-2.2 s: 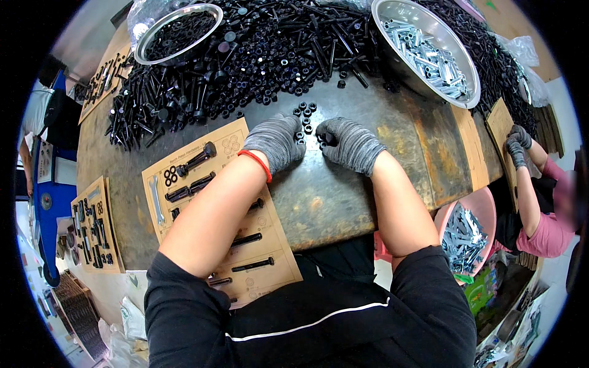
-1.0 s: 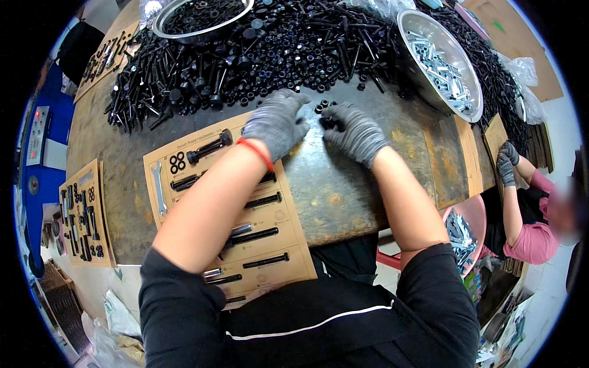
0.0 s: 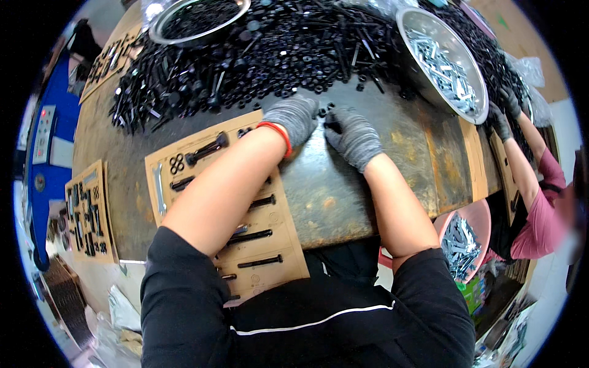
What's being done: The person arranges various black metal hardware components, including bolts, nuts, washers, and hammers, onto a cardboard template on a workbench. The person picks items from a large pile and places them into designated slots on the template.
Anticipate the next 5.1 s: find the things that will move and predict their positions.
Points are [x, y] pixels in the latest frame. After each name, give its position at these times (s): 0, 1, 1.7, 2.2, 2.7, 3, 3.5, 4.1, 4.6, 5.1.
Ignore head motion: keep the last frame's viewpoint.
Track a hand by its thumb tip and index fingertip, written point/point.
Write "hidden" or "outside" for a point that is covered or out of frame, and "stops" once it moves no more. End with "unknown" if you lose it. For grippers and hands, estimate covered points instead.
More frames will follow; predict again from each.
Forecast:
handful of black hex nuts: [322, 118] [183, 217] [176, 222] stops
pair of black lock nuts: hidden hidden [346, 107] [256, 160] [250, 161] stops
left hand: [315, 124]/[310, 114] [180, 225]/[177, 215] [162, 220]/[152, 210] stops
right hand: [329, 129]/[331, 119] [200, 218]/[195, 207] [346, 106]/[353, 99] [266, 157]/[264, 146] [265, 131]/[263, 118] [263, 128]/[262, 110] [255, 137]/[253, 121] [283, 97]/[271, 93] [299, 123]/[300, 113] [303, 103]/[305, 93]

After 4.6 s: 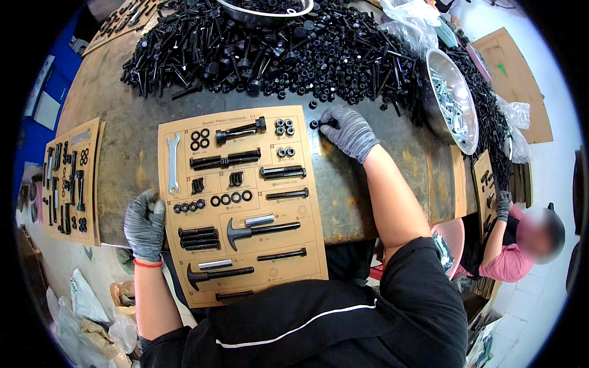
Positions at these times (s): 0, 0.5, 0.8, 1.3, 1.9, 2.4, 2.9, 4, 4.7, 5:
cardboard hardware template: [239, 207] [239, 207] [237, 206] [241, 206] [238, 207] [243, 208] [242, 208] [234, 222] [161, 226] [101, 225]
three black nuts: [324, 122] [326, 112] [329, 103] [318, 116] [339, 161] [307, 195] [281, 248] [146, 151] stops
left hand: [159, 203]/[152, 194] [158, 203]/[151, 193] [158, 203]/[150, 194] [160, 201]/[152, 192] [165, 196]/[157, 188] [161, 194]/[154, 186] [162, 191]/[155, 183] [156, 216]/[164, 201] [99, 253]/[109, 229] [76, 271]/[79, 246]
right hand: [323, 126]/[325, 117] [331, 109]/[333, 100] [328, 102]/[333, 94] [324, 118]/[320, 109] [338, 165]/[338, 157] [308, 209]/[307, 201] [278, 274]/[277, 263] [316, 205]/[320, 189] [268, 163]/[264, 144] [166, 126]/[163, 114]

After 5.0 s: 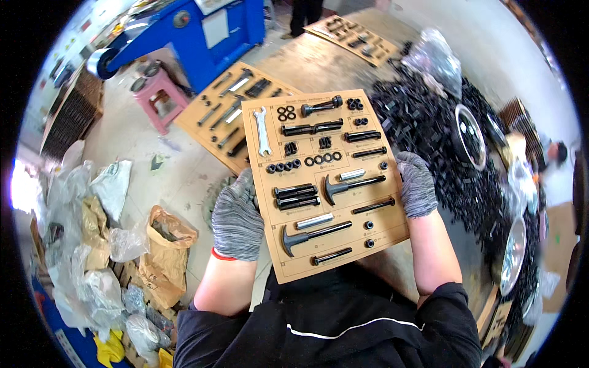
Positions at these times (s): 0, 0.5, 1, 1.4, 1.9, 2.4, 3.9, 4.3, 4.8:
cardboard hardware template: [324, 182] [249, 127] [245, 125] [240, 123] [252, 114] stops
cardboard hardware template: hidden hidden hidden hidden hidden hidden [440, 309] [410, 276] [387, 249]
left hand: [236, 183]/[254, 169] [193, 166]/[204, 152] [197, 166]/[206, 152] [197, 170]/[194, 161] [202, 181]/[188, 168] [223, 187]/[203, 165] [420, 307]/[425, 295] [371, 315]/[367, 313] [338, 254]/[337, 255]
right hand: [397, 166]/[396, 157] [309, 85]/[306, 84] [297, 86]/[294, 86] [242, 143]/[244, 120] [235, 147]/[239, 122] [358, 154]/[373, 122] [419, 362]/[422, 344] [402, 345]/[401, 325] [377, 326]/[373, 320]

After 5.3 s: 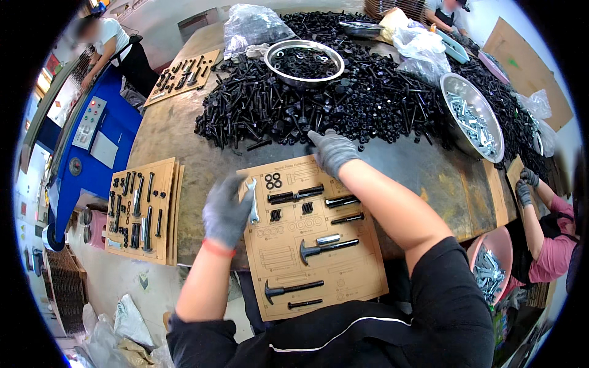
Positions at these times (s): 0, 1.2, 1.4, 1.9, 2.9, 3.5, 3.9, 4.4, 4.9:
handful of black washers: hidden hidden hidden hidden [326, 57] [313, 65] [307, 229] stops
left hand: [251, 194]/[245, 177] [286, 183]/[280, 170] [285, 183]/[281, 172] [286, 184]/[281, 177] [242, 184]/[234, 173] [239, 187]/[230, 177] [288, 249]/[290, 233] [295, 252]/[294, 231] [290, 249]/[288, 227]
right hand: [324, 155]/[315, 140] [319, 173]/[317, 161] [320, 173]/[319, 160] [321, 173]/[318, 159] [329, 69]/[332, 59] [305, 78]/[311, 75] [309, 221]/[315, 220] [325, 208]/[328, 206] [331, 102]/[334, 88]

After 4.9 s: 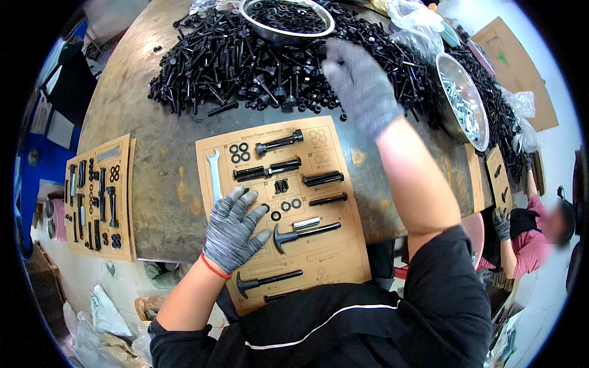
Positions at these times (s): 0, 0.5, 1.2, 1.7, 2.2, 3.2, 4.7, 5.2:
pair of black bolts: hidden hidden hidden hidden hidden [189, 76] [160, 208] [247, 246]
pair of black bolts: hidden hidden hidden hidden hidden [246, 60] [329, 135] [400, 199]
left hand: [263, 234]/[261, 209] [260, 230]/[258, 212] [272, 238]/[272, 208] [270, 236]/[269, 207] [234, 97]/[232, 82] [189, 66]/[193, 71] [165, 212]/[161, 211] [243, 252]/[242, 243]
right hand: [326, 64]/[331, 48] [285, 244]/[280, 215] [291, 232]/[288, 204] [299, 228]/[298, 202] [274, 92]/[273, 80] [258, 65]/[246, 58] [334, 145]/[337, 134] [401, 205]/[405, 202]

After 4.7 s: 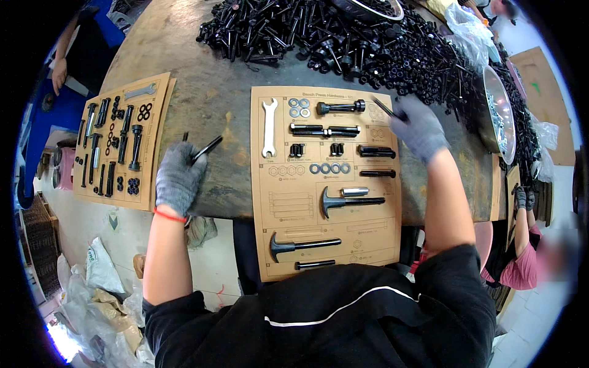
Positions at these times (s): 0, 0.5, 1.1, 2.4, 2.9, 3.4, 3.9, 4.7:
cardboard hardware template: [327, 182] [327, 182] [327, 182] [303, 176] [304, 182] [324, 181] stops
pair of black bolts: [197, 151] [297, 203] [290, 209] stops
pair of black bolts: [390, 110] [436, 189] [296, 198] stops
silver metal sleeve: hidden hidden hidden hidden hidden [418, 160] [300, 229] [304, 230]
long thin black bolt: hidden hidden hidden [435, 81] [410, 115] [371, 163] [321, 219] [354, 217]
left hand: [199, 158]/[195, 156] [284, 211]/[286, 201] [281, 215]/[272, 191] [224, 175]/[213, 164] [227, 178]/[216, 164] [248, 172]/[235, 159] [259, 172]/[245, 158] [246, 171]/[236, 157]
right hand: [391, 122]/[393, 112] [434, 196]/[438, 194] [309, 214]/[309, 195] [437, 91]/[439, 89] [477, 115]/[481, 115] [425, 164]/[424, 154] [318, 231]/[322, 221] [374, 226]/[374, 217]

